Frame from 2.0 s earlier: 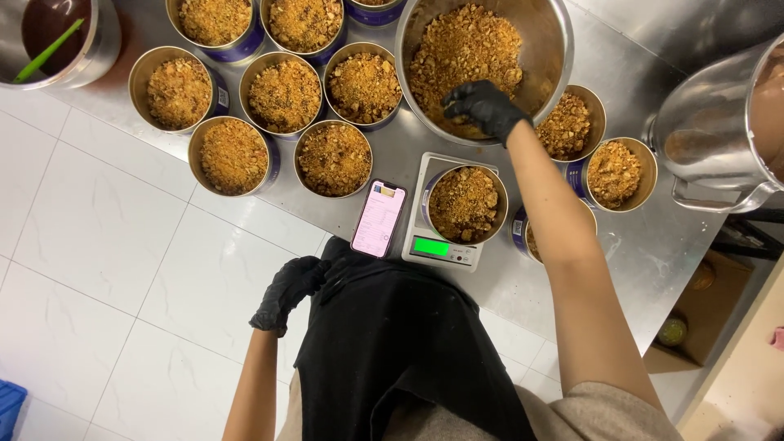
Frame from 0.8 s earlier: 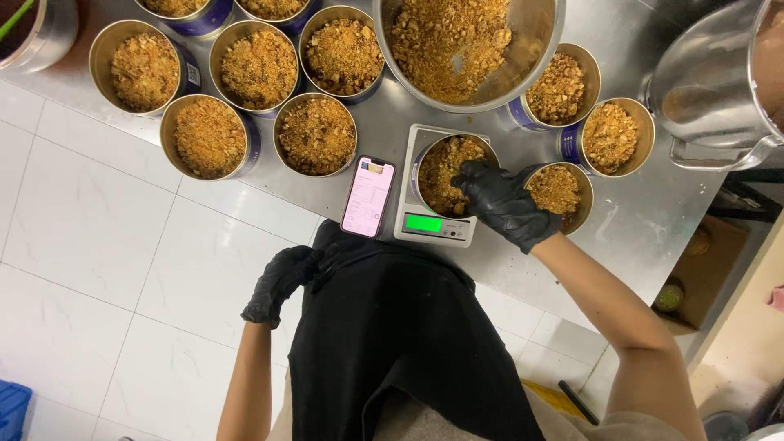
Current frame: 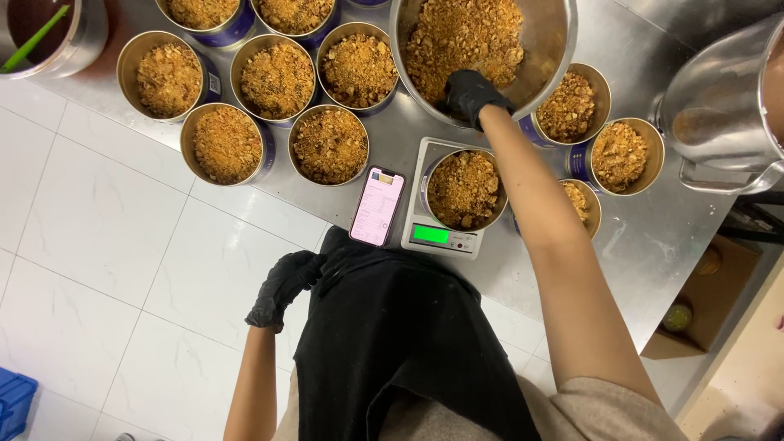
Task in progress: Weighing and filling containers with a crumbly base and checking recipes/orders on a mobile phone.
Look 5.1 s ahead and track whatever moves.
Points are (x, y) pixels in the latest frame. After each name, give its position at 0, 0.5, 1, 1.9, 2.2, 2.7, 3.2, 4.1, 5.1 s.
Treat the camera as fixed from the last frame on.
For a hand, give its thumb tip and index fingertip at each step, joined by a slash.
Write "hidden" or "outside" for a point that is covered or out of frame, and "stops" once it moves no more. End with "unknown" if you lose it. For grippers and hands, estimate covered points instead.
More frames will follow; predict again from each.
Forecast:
left hand: (321, 258)/(323, 269) (325, 255)/(326, 267) (324, 258)/(326, 263) (328, 257)/(327, 270) (326, 256)/(324, 270) (325, 257)/(327, 267) (325, 257)/(324, 268) (326, 253)/(323, 268) (321, 248)/(320, 242)
right hand: (439, 101)/(451, 95) (467, 65)/(469, 50) (468, 195)/(458, 172) (483, 188)/(474, 176) (502, 134)/(491, 112) (457, 91)/(460, 75) (457, 90)/(457, 82) (477, 201)/(457, 187) (466, 170)/(467, 160)

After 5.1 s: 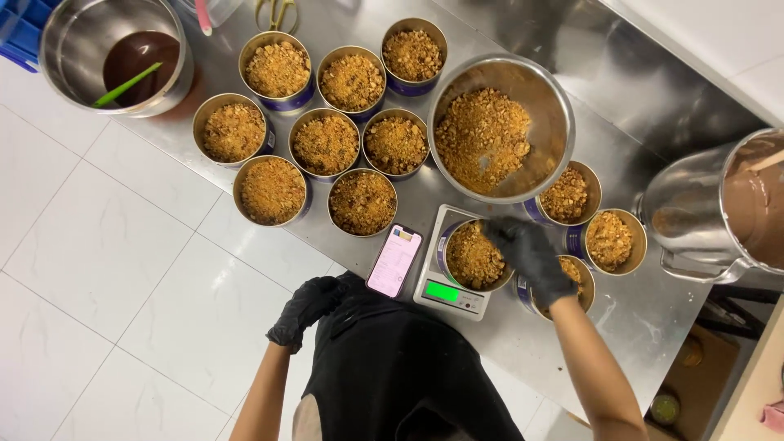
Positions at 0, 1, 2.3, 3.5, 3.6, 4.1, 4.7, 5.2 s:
left hand: (339, 291)/(338, 286) (324, 275)/(324, 270) (306, 282)/(307, 283) (324, 278)/(323, 270) (326, 279)/(329, 278) (320, 284)/(324, 282) (519, 123)/(511, 94) (484, 95)/(500, 104)
right hand: (483, 234)/(483, 226) (473, 122)/(472, 116) (356, 102)/(349, 95) (467, 105)/(465, 98) (450, 76)/(450, 66) (424, 58)/(422, 45) (559, 121)/(550, 112) (543, 124)/(522, 113)

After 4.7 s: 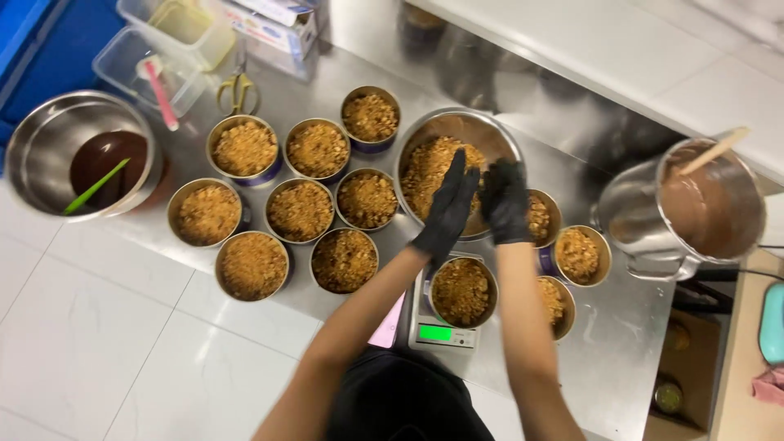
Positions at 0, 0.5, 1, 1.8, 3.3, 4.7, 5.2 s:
purple tin of crumbs: (462, 292) (462, 292) (462, 292) (483, 299) (574, 371) (577, 357) (577, 357)
left hand: (473, 179)/(462, 152) (439, 151)/(456, 154) (431, 195)/(432, 187) (454, 300)/(449, 265) (540, 366)/(537, 352) (293, 321)/(306, 309) (293, 204)/(296, 203)
right hand: (511, 164)/(502, 156) (497, 168)/(477, 159) (515, 229)/(509, 212) (503, 332)/(496, 328) (583, 399)/(590, 385) (307, 207)/(305, 199) (465, 298)/(461, 284)

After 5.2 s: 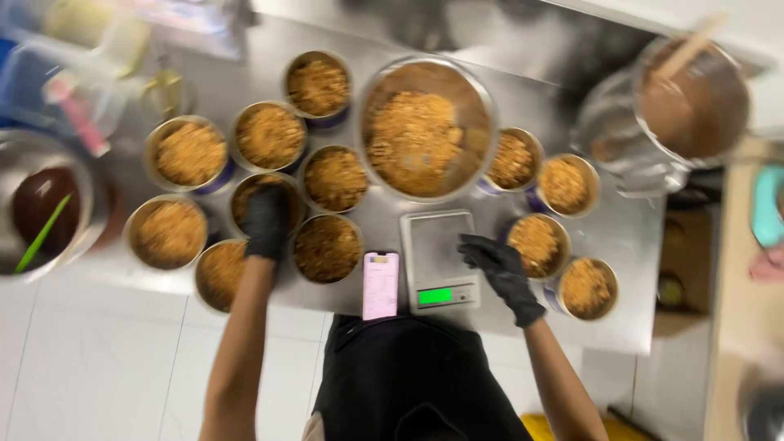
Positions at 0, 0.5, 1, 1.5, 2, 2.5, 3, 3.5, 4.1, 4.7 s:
steel bowl of crumbs: (426, 129) (426, 129) (426, 129) (426, 129) (426, 129) (426, 129) (426, 129) (426, 129) (434, 98) (425, 99)
digital kitchen scale: (440, 260) (440, 260) (440, 260) (440, 260) (440, 260) (440, 260) (448, 259) (444, 262) (455, 259) (455, 259)
left hand: (276, 196)/(278, 194) (330, 184)/(324, 174) (447, 236)/(451, 220) (440, 240)/(445, 224) (450, 247)/(454, 233) (433, 253)/(434, 231) (431, 254)/(413, 226) (406, 217)/(394, 199) (417, 179)/(398, 163) (431, 239)/(415, 215)
right hand: (470, 252)/(464, 239) (577, 282)/(590, 261) (583, 272)/(587, 258) (578, 267)/(585, 253) (564, 277)/(574, 252) (593, 276)/(603, 257) (467, 241)/(483, 216) (466, 242)/(478, 223) (492, 292)/(489, 266) (540, 273)/(524, 278)

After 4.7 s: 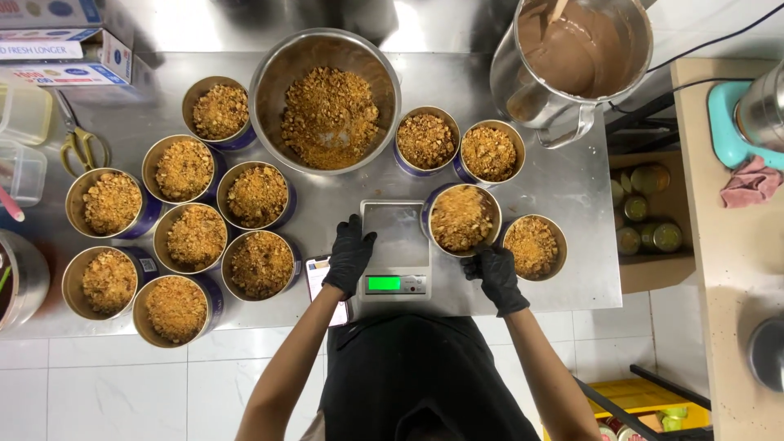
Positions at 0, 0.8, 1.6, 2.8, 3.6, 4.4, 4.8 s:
purple tin of crumbs: (533, 247) (533, 247) (533, 247) (533, 247) (489, 211) (484, 180) (484, 180)
purple tin of crumbs: (463, 219) (408, 217) stops
purple tin of crumbs: (491, 152) (491, 152) (491, 152) (491, 152) (495, 145) (486, 115) (486, 115)
steel mixer pot of chocolate cream: (572, 56) (572, 56) (572, 56) (572, 56) (572, 56) (593, 40) (611, 134)
left hand: (374, 235)/(355, 215) (370, 267)/(360, 255) (369, 294)/(368, 281) (414, 309)/(413, 293) (464, 293)/(464, 279) (508, 252)/(489, 222) (520, 251)/(510, 219)
right hand: (482, 246)/(469, 254) (423, 282)/(424, 263) (427, 276)/(436, 247) (565, 230)/(578, 216) (517, 178)/(520, 156) (566, 131)/(567, 123) (566, 229)/(558, 222)

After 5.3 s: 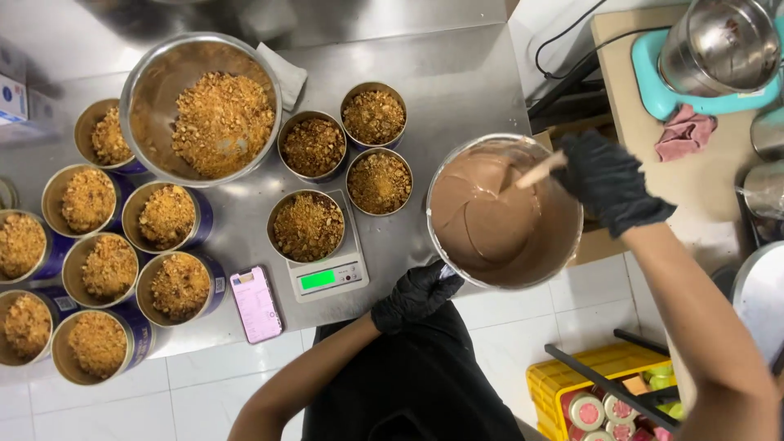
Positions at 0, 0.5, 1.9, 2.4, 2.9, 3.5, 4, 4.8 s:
smartphone with lit screen: (256, 304) (256, 304) (256, 304) (256, 304) (269, 298) (274, 327) (282, 315) (323, 295)
wooden-handled spatula: (544, 169) (523, 206) (547, 197) (565, 203) (539, 270) stops
left hand: (457, 283)/(457, 267) (453, 288)/(452, 274) (451, 285)/(451, 272) (419, 319)/(398, 281) (295, 321)/(224, 312) (286, 362)/(248, 333) (250, 374)/(255, 320) (312, 377)/(298, 297)
right hand: (559, 164)/(562, 151) (528, 212)/(529, 212) (554, 215)/(549, 213) (542, 217)/(521, 204) (537, 373)/(519, 344) (266, 321)/(265, 299) (285, 311)/(269, 280) (329, 299)/(310, 249)

